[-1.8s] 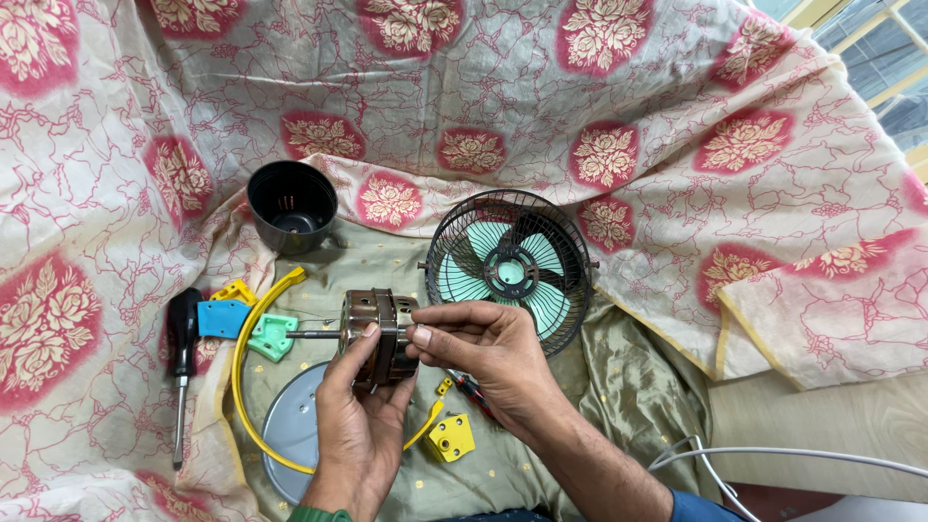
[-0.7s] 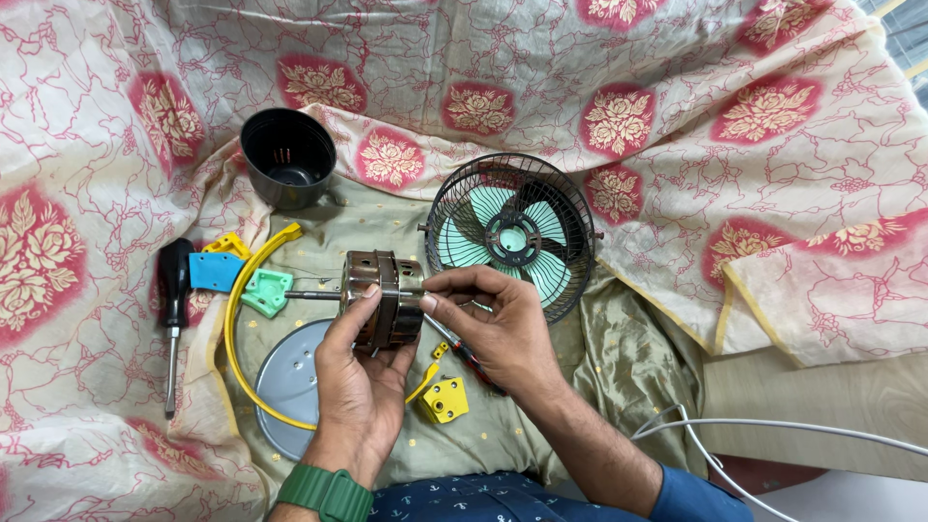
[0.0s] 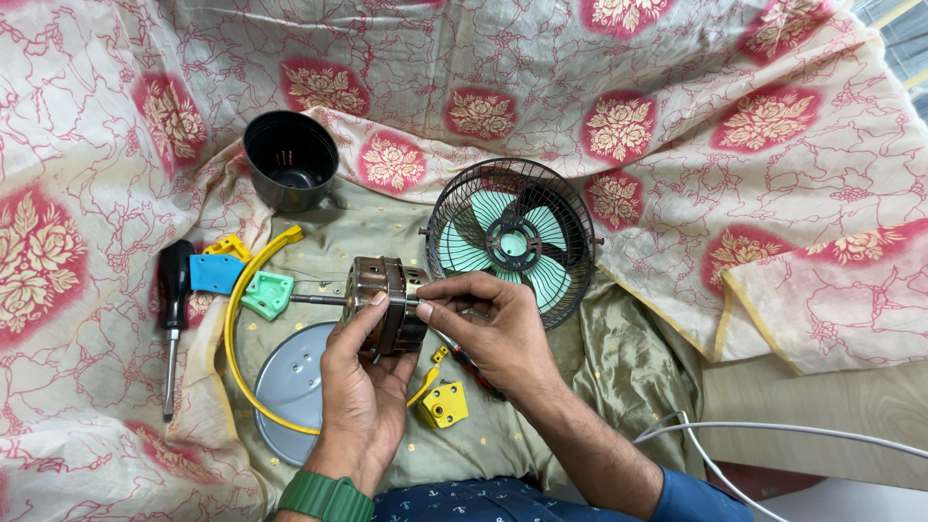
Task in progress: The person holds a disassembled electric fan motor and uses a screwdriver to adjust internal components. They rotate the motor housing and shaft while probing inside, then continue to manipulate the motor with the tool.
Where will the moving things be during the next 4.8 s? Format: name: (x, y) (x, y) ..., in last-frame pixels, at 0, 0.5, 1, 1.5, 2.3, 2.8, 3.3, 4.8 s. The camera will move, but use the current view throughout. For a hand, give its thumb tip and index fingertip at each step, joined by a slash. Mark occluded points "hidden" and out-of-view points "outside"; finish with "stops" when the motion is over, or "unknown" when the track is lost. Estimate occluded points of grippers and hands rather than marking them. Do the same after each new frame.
metal fan motor with shaft: (384, 304) (382, 305) (377, 304) (363, 296) (361, 286) (364, 288) stops
left hand: (373, 303)/(385, 297) (373, 305)/(383, 300) (371, 306)/(369, 306) (380, 301)/(330, 291) (401, 294)/(321, 279) (402, 294)/(328, 280) stops

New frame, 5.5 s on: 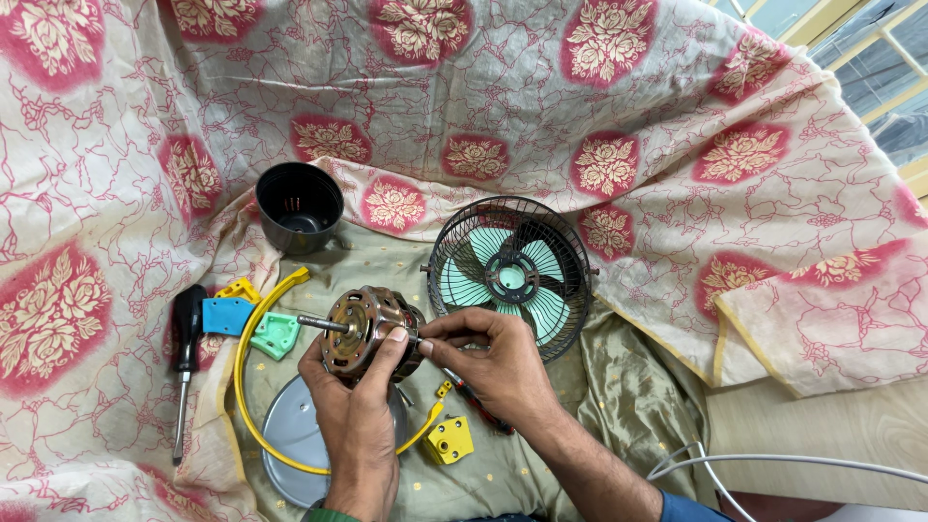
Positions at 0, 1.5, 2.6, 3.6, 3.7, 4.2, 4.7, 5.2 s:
metal fan motor with shaft: (371, 335) (375, 334) (377, 337) (393, 341) (394, 342) (393, 344) (398, 350) (399, 352)
thin metal bolt: (413, 339) (416, 339) (415, 341) (420, 342) (423, 340) (422, 344) (421, 352) (423, 356)
left hand: (396, 337)/(340, 331) (396, 337)/(348, 334) (396, 337)/(352, 336) (398, 342)/(370, 339) (398, 343)/(374, 341) (398, 344)/(378, 342) (399, 346)/(389, 344) (401, 351)/(384, 350)
right hand: (428, 349)/(427, 333) (433, 340)/(428, 331) (431, 347)/(429, 337) (436, 350)/(437, 327) (448, 333)/(442, 328) (444, 341)/(438, 325) (432, 362)/(436, 327) (440, 357)/(440, 334)

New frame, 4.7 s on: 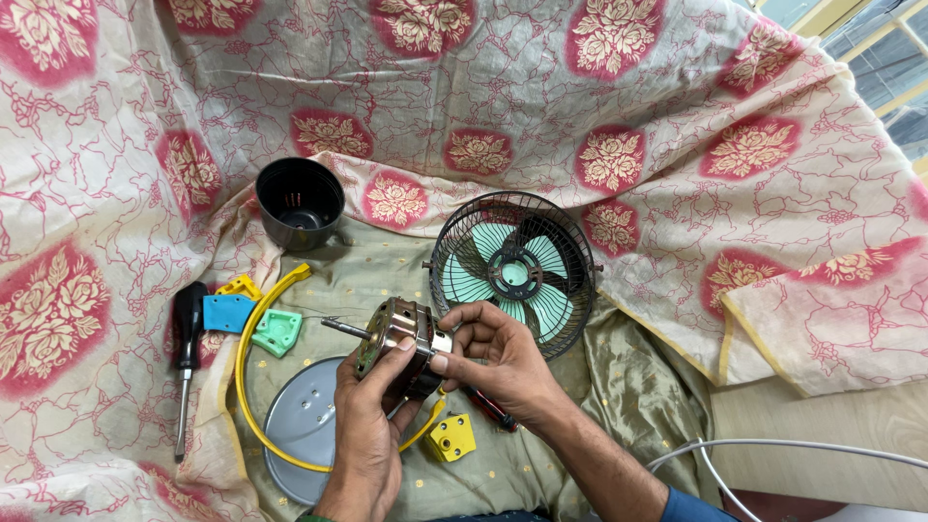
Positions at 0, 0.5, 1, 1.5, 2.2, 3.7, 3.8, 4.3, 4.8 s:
metal fan motor with shaft: (402, 348) (402, 350) (404, 351) (404, 353) (404, 357) (388, 357) (387, 358) stops
left hand: (402, 345)/(392, 342) (404, 350)/(387, 347) (406, 343)/(384, 350) (409, 345)/(387, 349) (411, 348)/(383, 353) (394, 345)/(384, 351) (398, 349)/(398, 348) (398, 352)/(391, 359) (399, 352)/(399, 360)
right hand: (436, 361)/(439, 325) (444, 355)/(444, 332) (446, 350)/(446, 334) (442, 350)/(446, 335) (441, 363)/(446, 338) (431, 365)/(429, 350) (432, 362)/(430, 348) (427, 374)/(427, 363) (432, 372)/(433, 363)

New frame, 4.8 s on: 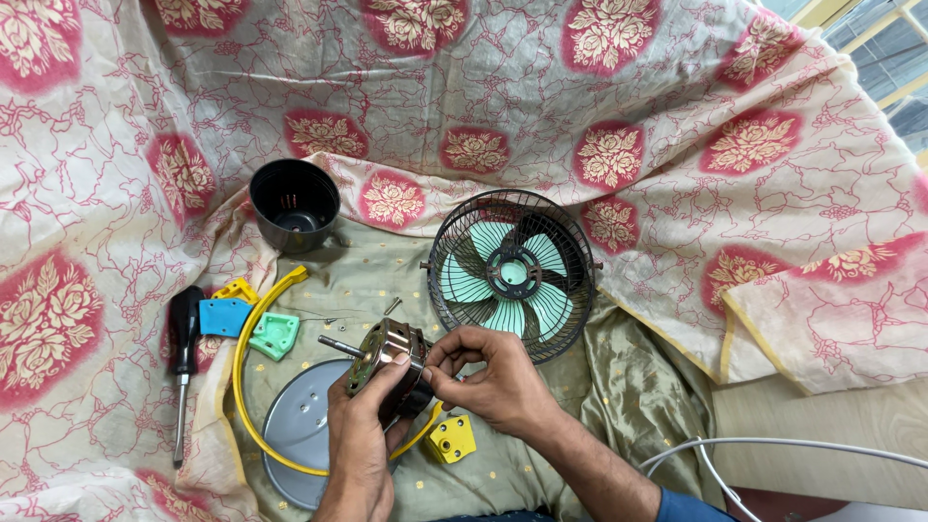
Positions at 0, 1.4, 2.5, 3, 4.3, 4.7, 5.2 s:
metal fan motor with shaft: (389, 368) (384, 362) (402, 349) (442, 369) (452, 359) (408, 363) (361, 368)
left hand: (396, 356)/(397, 363) (390, 352)/(384, 355) (398, 345)/(401, 334) (461, 415)/(420, 321) (490, 408)/(442, 301) (437, 367)/(403, 335) (336, 350)/(352, 341)
right hand: (430, 376)/(431, 366) (429, 367)/(423, 352) (473, 325)/(433, 321) (482, 321)/(429, 340) (481, 322)/(442, 344) (468, 330)/(450, 350) (502, 351)/(496, 350)

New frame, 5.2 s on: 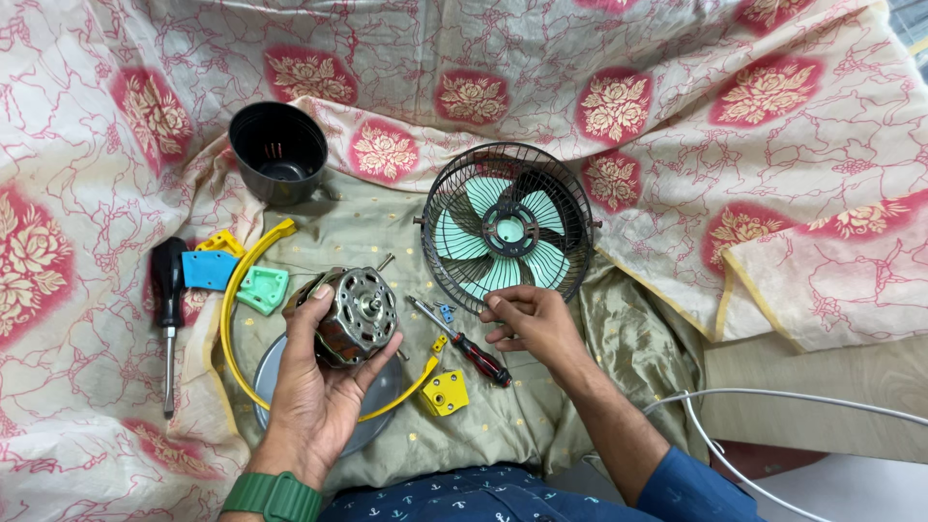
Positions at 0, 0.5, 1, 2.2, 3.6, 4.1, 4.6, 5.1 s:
metal fan motor with shaft: (348, 315) (331, 330) (342, 333) (385, 321) (386, 342) (378, 324) stops
thin metal bolt: (402, 355) (402, 355) hidden (424, 299) (424, 309) (422, 315) stops
left hand: (321, 295)/(338, 288) (303, 310)/(321, 303) (314, 313)/(328, 307) (358, 300)/(377, 291) (368, 313)/(379, 310) (352, 302)/(366, 301) (347, 300)/(366, 296) (342, 299)/(364, 298)
right hand: (495, 301)/(489, 301) (414, 326)/(406, 313) (387, 321)/(384, 313) (435, 301)/(424, 286) (436, 310)/(421, 303) (435, 318)/(426, 308) (437, 315)/(422, 311) (432, 323)/(421, 319)

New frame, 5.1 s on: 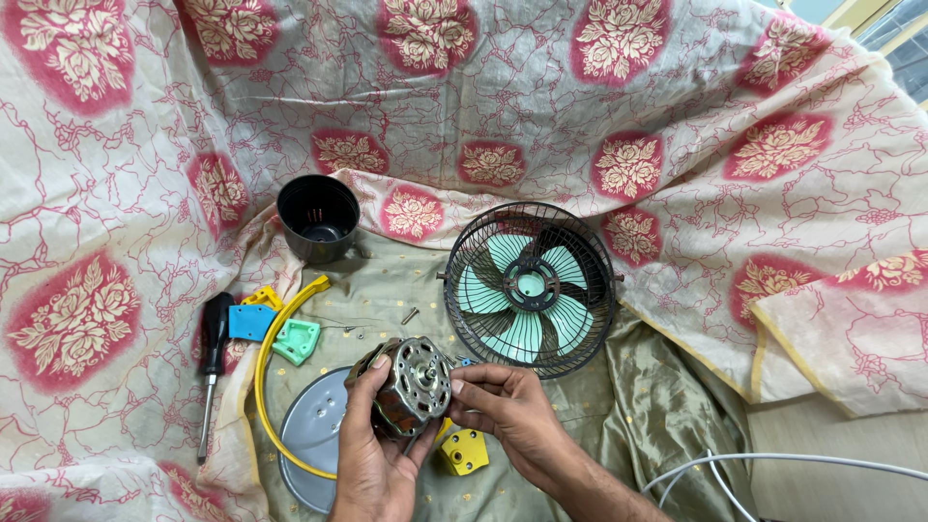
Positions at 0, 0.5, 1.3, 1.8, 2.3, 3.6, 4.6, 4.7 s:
metal fan motor with shaft: (407, 386) (411, 383) (416, 383) (416, 384) (417, 385) (430, 386) (427, 382) (426, 379)
thin metal bolt: (451, 380) (453, 380) (457, 378) (459, 374) (460, 376) (473, 379) stops
left hand: (375, 362)/(396, 360) (377, 361)/(399, 358) (384, 359)/(407, 357) (384, 359)/(406, 357) (385, 360)/(405, 361) (401, 362)/(418, 359) (397, 357)/(417, 356) (394, 360)/(418, 354)

